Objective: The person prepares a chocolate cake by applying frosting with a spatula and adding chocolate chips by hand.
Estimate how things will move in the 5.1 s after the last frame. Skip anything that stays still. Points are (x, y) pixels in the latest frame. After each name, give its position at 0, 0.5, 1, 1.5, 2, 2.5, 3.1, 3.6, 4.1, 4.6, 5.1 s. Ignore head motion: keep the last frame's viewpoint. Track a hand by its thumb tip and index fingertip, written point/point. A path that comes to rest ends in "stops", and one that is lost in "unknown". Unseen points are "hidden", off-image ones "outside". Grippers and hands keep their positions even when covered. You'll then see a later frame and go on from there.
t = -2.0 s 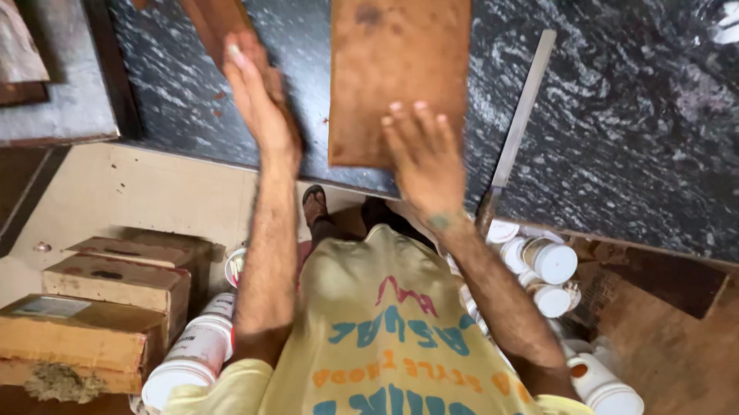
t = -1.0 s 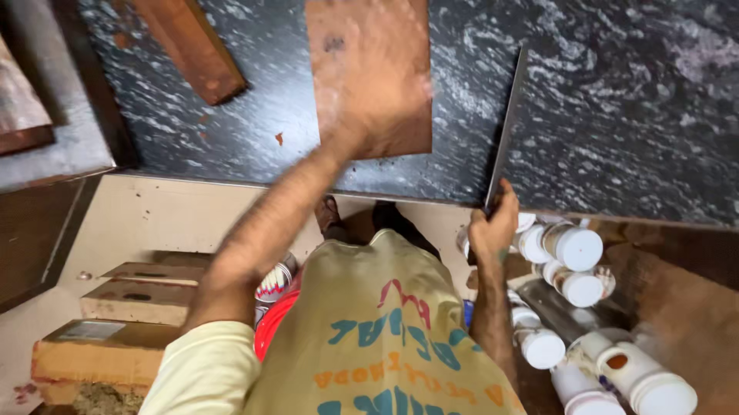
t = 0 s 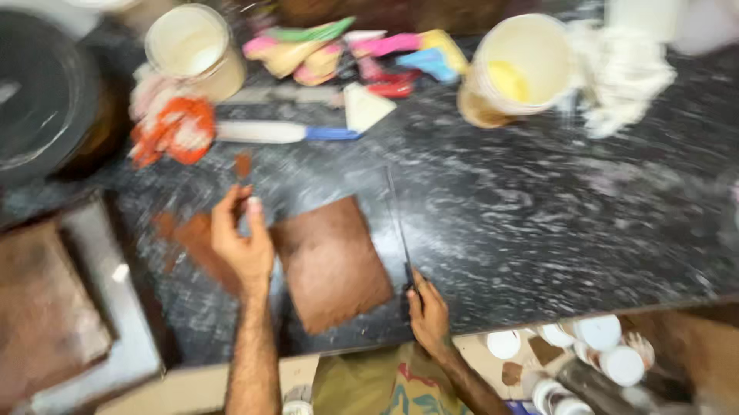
long palette knife with dark handle: (402, 236) (605, 255) (633, 269) (611, 273) (648, 260) (720, 343) (621, 315) (571, 298) (543, 327) (677, 284) (657, 282)
white plastic tub of mixed frosting: hidden hidden outside outside outside (586, 185) (552, 252) (512, 278) (521, 277) (549, 245) (605, 265)
left hand: (259, 202)/(242, 186) (638, 91)/(641, 68) outside outside outside (561, 190)/(549, 191) (556, 260)/(545, 228) (514, 274)/(497, 260) (518, 262)/(502, 259) (542, 224)/(521, 230) (617, 262)/(597, 244)
right hand: (413, 292)/(414, 268) (577, 302)/(583, 283) (593, 292)/(588, 286) (595, 295)/(589, 290) (619, 304)/(606, 298) (675, 380)/(681, 370) (655, 380)/(649, 347) (608, 342)/(584, 307) (554, 352)/(537, 328) (676, 333)/(685, 309) (703, 326)/(685, 301)

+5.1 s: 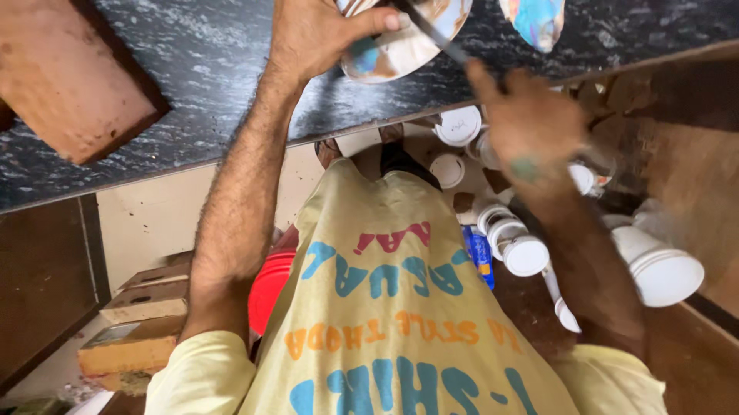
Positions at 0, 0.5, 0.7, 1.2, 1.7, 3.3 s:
long palette knife with dark handle: (445, 44) (398, 100) (511, 55) (420, 38) (271, 44) (434, 19)
white plastic tub of mixed frosting: (402, 32) outside outside (329, 14) (246, 34) outside
right hand: (507, 98)/(488, 66) (434, 139)/(420, 112) (501, 115)/(513, 80) (488, 113)/(477, 73) (322, 28)/(327, 18) (452, 99)/(457, 62)

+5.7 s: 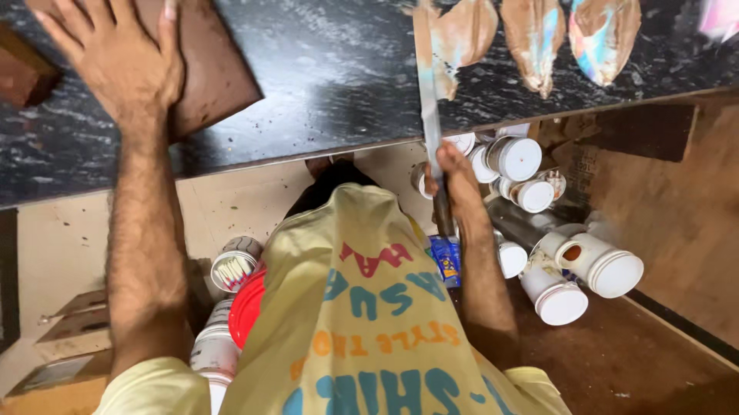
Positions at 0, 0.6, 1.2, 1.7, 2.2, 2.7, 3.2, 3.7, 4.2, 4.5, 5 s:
large rectangular chocolate cake slab: (173, 52) (126, 43) (180, 18) (187, 23) (159, 16) stops
long palette knife with dark handle: (431, 115) (413, 82) (290, 2) (281, 39) (287, 95) (286, 97) (246, 120) (280, 9) outside (306, 20) outside
left hand: outside (103, 47)/(7, 10) (162, 14)/outside (137, 7)/outside unknown
right hand: (435, 153)/(431, 138) (410, 145)/(418, 115) (299, 76)/(283, 32) (303, 117)/(287, 64) (298, 164)/(293, 134) (313, 159)/(303, 129) (291, 185)/(276, 155) (305, 81)/(298, 43) (290, 19)/outside (315, 95)/(315, 54) (326, 17)/outside

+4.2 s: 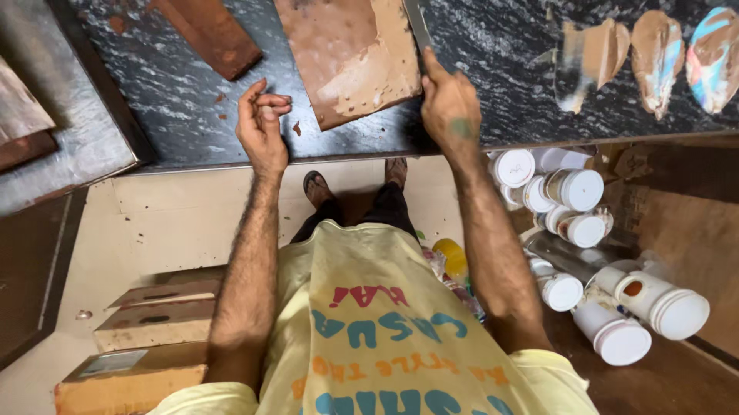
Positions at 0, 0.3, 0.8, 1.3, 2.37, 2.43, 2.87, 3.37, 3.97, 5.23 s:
narrow chocolate cake block: (210, 32) (210, 32) (210, 32) (210, 32) (210, 32) (210, 32) (210, 32) (210, 32) (195, 64) (207, 86)
long palette knife with dark handle: (418, 25) (429, 78) (429, 30) (405, 114) (502, 116) (502, 116) (502, 116) (502, 116) (555, 109) (504, 126)
left hand: (268, 106)/(261, 81) (268, 107)/(260, 83) (275, 106)/(262, 86) (239, 119)/(230, 98) (204, 102)/(160, 95) (199, 104)/(160, 96) (169, 110)/(132, 106) (144, 41)/(84, 30) (217, 112)/(150, 72) (194, 82)/(144, 78)
right hand: (426, 79)/(428, 51) (434, 141)/(440, 107) (455, 78)/(446, 47) (439, 168)/(431, 144) (349, 141)/(318, 168) (353, 147)/(317, 162) (556, 132)/(532, 92) (554, 182)/(591, 141) (549, 155)/(563, 129) (521, 174)/(523, 155)

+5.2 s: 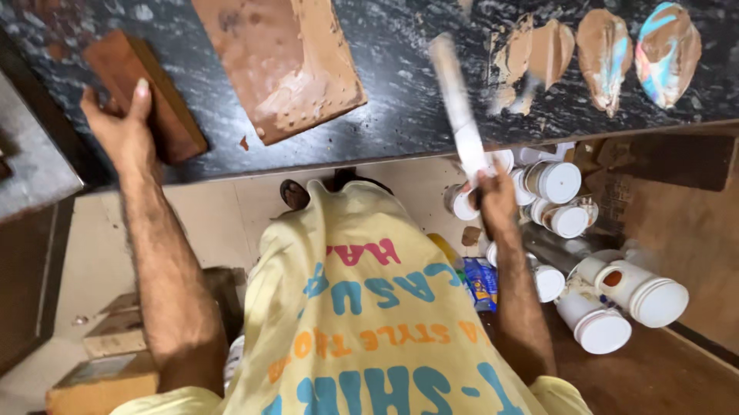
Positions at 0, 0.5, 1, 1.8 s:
narrow chocolate cake block: (148, 97) (156, 117) (134, 121) (171, 104)
long palette knife with dark handle: (464, 127) (496, 91) (467, 134) (462, 205)
left hand: (146, 90)/(94, 87) (160, 86)/(123, 91) (141, 138)/(121, 106) (156, 67)/(149, 69)
right hand: (483, 174)/(485, 156) (473, 165)/(481, 140) (471, 183)/(471, 173) (474, 211)/(507, 164)

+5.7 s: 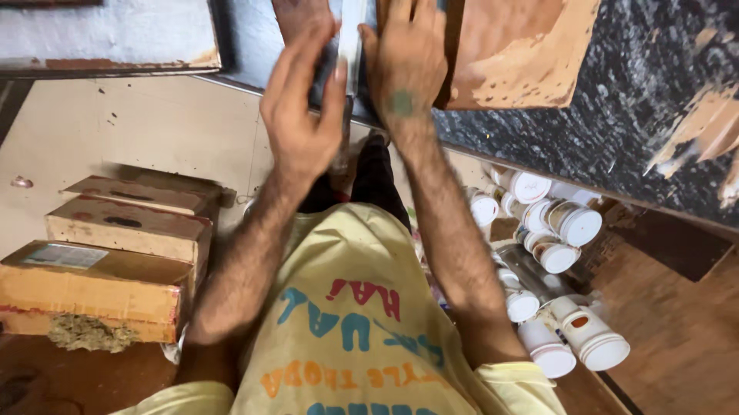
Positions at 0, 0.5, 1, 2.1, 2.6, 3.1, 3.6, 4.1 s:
thin brown cake slice: (445, 46) (417, 44) (381, 42) (592, 87) (567, 70) (546, 56) (561, 63) (568, 17)
left hand: (335, 67)/(326, 32) (312, 111)/(301, 75) (349, 105)/(343, 75) (549, 141)/(539, 125) (550, 141)/(543, 130) (536, 143)/(559, 33) (548, 136)/(567, 12) (527, 145)/(559, 27)

